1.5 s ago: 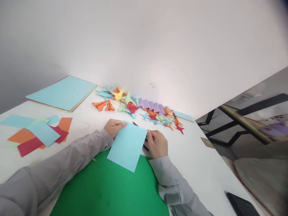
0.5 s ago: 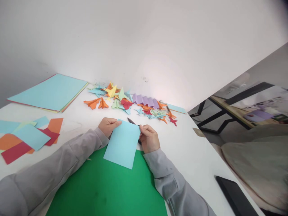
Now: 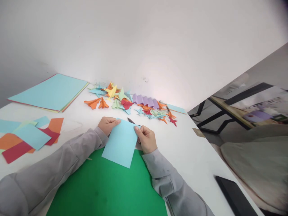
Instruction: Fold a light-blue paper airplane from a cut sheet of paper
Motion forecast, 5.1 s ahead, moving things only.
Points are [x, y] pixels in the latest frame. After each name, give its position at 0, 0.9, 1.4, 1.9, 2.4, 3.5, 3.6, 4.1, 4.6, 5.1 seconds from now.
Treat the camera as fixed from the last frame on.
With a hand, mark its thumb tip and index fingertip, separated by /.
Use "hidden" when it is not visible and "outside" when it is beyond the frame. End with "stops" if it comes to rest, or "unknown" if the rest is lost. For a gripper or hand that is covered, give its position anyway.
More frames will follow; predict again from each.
small light-blue paper sheet: [121, 143] [122, 138] [122, 136] [121, 133] [125, 130] [123, 121] [122, 119] [115, 111] [112, 110] [110, 109]
left hand: [121, 120]/[113, 127] [119, 117]/[111, 124] [119, 116]/[110, 124] [117, 114]/[111, 121] [115, 111]/[117, 117] [125, 125]/[123, 129] [124, 124]/[121, 128] [117, 116]/[116, 118] [116, 113]/[114, 112] [113, 112]/[110, 109]
right hand: [135, 127]/[140, 136] [134, 128]/[138, 139] [134, 128]/[139, 139] [131, 130]/[134, 135] [133, 129]/[137, 136] [134, 129]/[137, 139] [133, 130]/[136, 139] [141, 127]/[140, 133] [139, 136]/[136, 126] [141, 130]/[136, 123]

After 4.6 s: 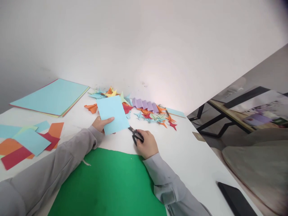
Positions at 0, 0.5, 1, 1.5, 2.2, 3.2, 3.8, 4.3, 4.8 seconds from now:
black-handled scissors: [136, 135] [140, 133] [140, 139] [137, 143] stops
right hand: [139, 140]/[136, 131] [141, 135]/[136, 127] [153, 129]/[129, 131] [147, 132]/[124, 134] [144, 132]/[123, 134] [144, 131]/[124, 131] [141, 133]/[126, 130] [136, 141]/[125, 132] [147, 133]/[122, 132]

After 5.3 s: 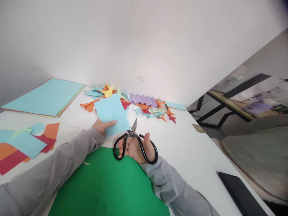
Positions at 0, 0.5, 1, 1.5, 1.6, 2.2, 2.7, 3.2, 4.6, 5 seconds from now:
small light-blue paper sheet: [112, 115] [112, 115] [111, 115] [110, 113] [110, 113] [112, 115] [112, 116] [112, 115] [114, 125] [114, 124]
right hand: [146, 131]/[124, 141] [148, 132]/[122, 144] [149, 128]/[125, 138] [149, 128]/[127, 134] [149, 128]/[127, 136] [148, 128]/[125, 142] [147, 127]/[124, 145] [145, 126]/[125, 142] [148, 125]/[123, 127] [148, 125]/[123, 127]

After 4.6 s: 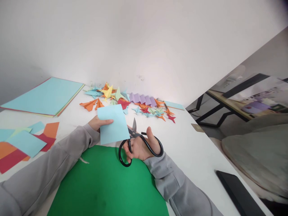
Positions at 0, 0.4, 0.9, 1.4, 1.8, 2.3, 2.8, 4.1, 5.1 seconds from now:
small light-blue paper sheet: [113, 124] [113, 124] [112, 122] [112, 121] [112, 123] [112, 122] [113, 126] [114, 131] [115, 131]
right hand: [147, 124]/[122, 126] [147, 125]/[122, 126] [146, 125]/[120, 131] [148, 123]/[121, 124] [145, 125]/[120, 132] [147, 124]/[123, 129] [147, 124]/[122, 127] [146, 125]/[122, 131] [145, 124]/[121, 132]

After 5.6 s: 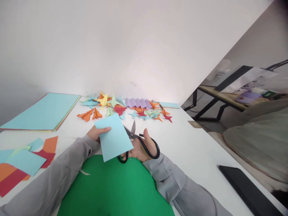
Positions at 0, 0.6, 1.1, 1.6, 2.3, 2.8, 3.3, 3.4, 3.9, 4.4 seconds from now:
small light-blue paper sheet: [113, 137] [116, 142] [117, 143] [117, 143] [116, 145] [120, 146] [115, 134] [115, 133] [115, 126] [119, 130]
black-handled scissors: [136, 140] [137, 141] [137, 142] [137, 140] [137, 141] [141, 141] [141, 139] stops
left hand: [112, 128]/[112, 125] [114, 131]/[117, 126] [114, 130]/[114, 131] [113, 129]/[112, 134] [108, 125]/[114, 125] [109, 137]/[107, 142] [105, 124]/[98, 133] [105, 123]/[99, 131] [106, 126]/[107, 123] [112, 136]/[114, 127]
right hand: [144, 127]/[120, 133] [144, 128]/[122, 129] [144, 128]/[122, 130] [144, 127]/[123, 128] [145, 127]/[123, 130] [148, 126]/[125, 131] [150, 125]/[130, 141] [149, 126]/[130, 141] [150, 125]/[128, 131] [148, 126]/[129, 139]

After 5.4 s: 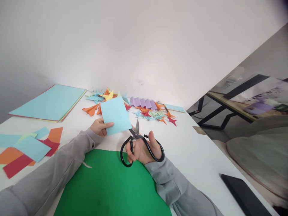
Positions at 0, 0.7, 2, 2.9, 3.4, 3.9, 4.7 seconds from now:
small light-blue paper sheet: [116, 116] [113, 122] [111, 120] [111, 120] [110, 119] [112, 122] [112, 123]
left hand: [114, 124]/[114, 119] [112, 121]/[114, 114] [117, 124]/[114, 114] [116, 128]/[114, 116] [113, 127]/[113, 116] [114, 130]/[115, 121] [114, 131]/[115, 122]
right hand: [150, 128]/[123, 130] [145, 131]/[124, 131] [143, 130]/[124, 129] [147, 128]/[126, 126] stops

